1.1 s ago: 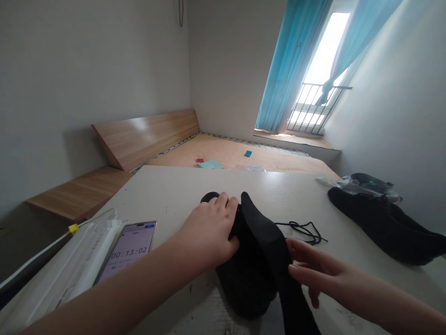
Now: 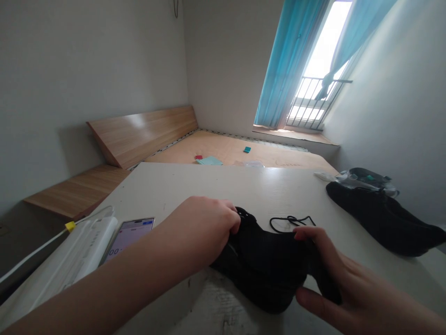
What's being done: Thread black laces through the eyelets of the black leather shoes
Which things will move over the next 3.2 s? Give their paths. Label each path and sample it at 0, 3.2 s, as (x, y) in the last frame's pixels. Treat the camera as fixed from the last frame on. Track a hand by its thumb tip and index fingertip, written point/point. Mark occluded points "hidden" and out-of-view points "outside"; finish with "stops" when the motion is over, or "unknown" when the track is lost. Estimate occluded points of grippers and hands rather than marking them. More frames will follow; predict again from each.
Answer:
left hand: (222, 227)/(230, 239) (232, 232)/(234, 230)
right hand: (298, 279)/(292, 233) (319, 281)/(303, 261)

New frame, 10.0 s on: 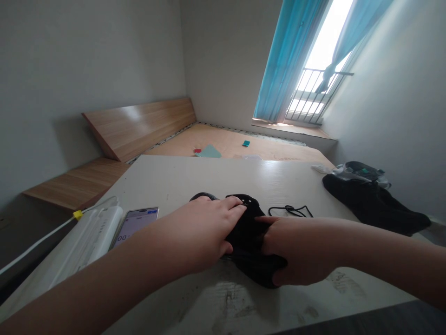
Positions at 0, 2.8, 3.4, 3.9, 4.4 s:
black leather shoe: (245, 238) (245, 237) (245, 238) (242, 225) hidden
left hand: (228, 245)/(248, 212) (228, 245)/(248, 209) (229, 241)/(252, 214) (246, 269)/(256, 249) unknown
right hand: (276, 285)/(275, 270) (270, 293)/(279, 271) (272, 277)/(273, 273) (244, 308)/(243, 297) (292, 222)/(292, 218)

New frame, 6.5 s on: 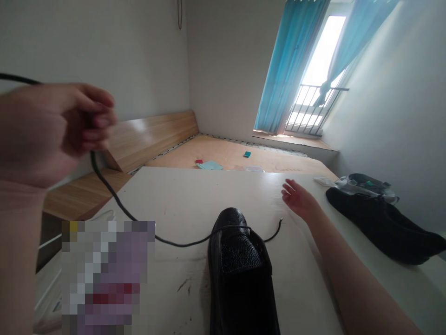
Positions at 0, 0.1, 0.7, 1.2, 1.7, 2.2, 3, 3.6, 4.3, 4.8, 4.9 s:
black leather shoe: (240, 270) (240, 270) (240, 270) (246, 277) (247, 280) (245, 279) (243, 273) stops
black shoelace: hidden (154, 243) (245, 225) (244, 225) (179, 233) (179, 233) (214, 231) (214, 233) (218, 233) (247, 222) (254, 222)
right hand: (283, 185)/(278, 185) (273, 191)/(268, 192) (269, 198)/(268, 198) (256, 203)/(252, 210) (255, 243)/(265, 243) (254, 231)/(256, 234) (230, 227)/(225, 236) (228, 230)/(222, 237) (226, 238)/(225, 243) (292, 169)/(295, 174) (311, 166)/(319, 168)

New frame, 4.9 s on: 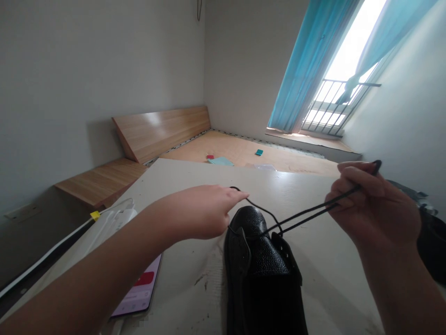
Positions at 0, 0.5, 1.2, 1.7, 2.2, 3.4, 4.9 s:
black leather shoe: (262, 274) (262, 274) (262, 274) (262, 274) (262, 274) (262, 274) (288, 293)
black shoelace: (286, 224) (304, 239) (283, 236) (282, 239) (285, 236) (306, 193) (256, 208)
left hand: (223, 213)/(248, 196) (283, 196)/(286, 197) (265, 219)/(261, 220) (259, 215)/(255, 218) (277, 213)/(270, 220) (265, 134)/(263, 144) (261, 306)/(259, 301)
right hand: (358, 166)/(371, 169) (310, 191)/(305, 200) (266, 214)/(253, 222) (260, 220)/(251, 228) (273, 215)/(272, 236) (311, 206)/(311, 238) (268, 208)/(263, 237)

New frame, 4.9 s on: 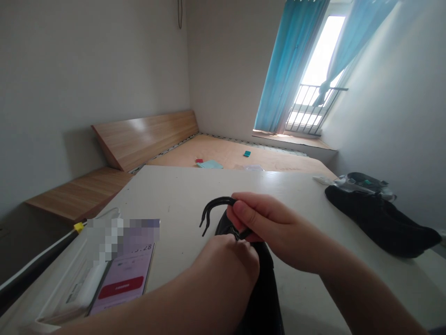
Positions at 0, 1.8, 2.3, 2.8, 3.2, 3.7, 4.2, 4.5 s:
black leather shoe: (263, 274) (246, 257) stops
black shoelace: (226, 203) (238, 226) stops
right hand: (234, 201)/(235, 227) (266, 210)/(262, 214) (264, 213)/(257, 213) (262, 240)/(271, 238) (264, 246)/(272, 242) (262, 241)/(269, 241) stops

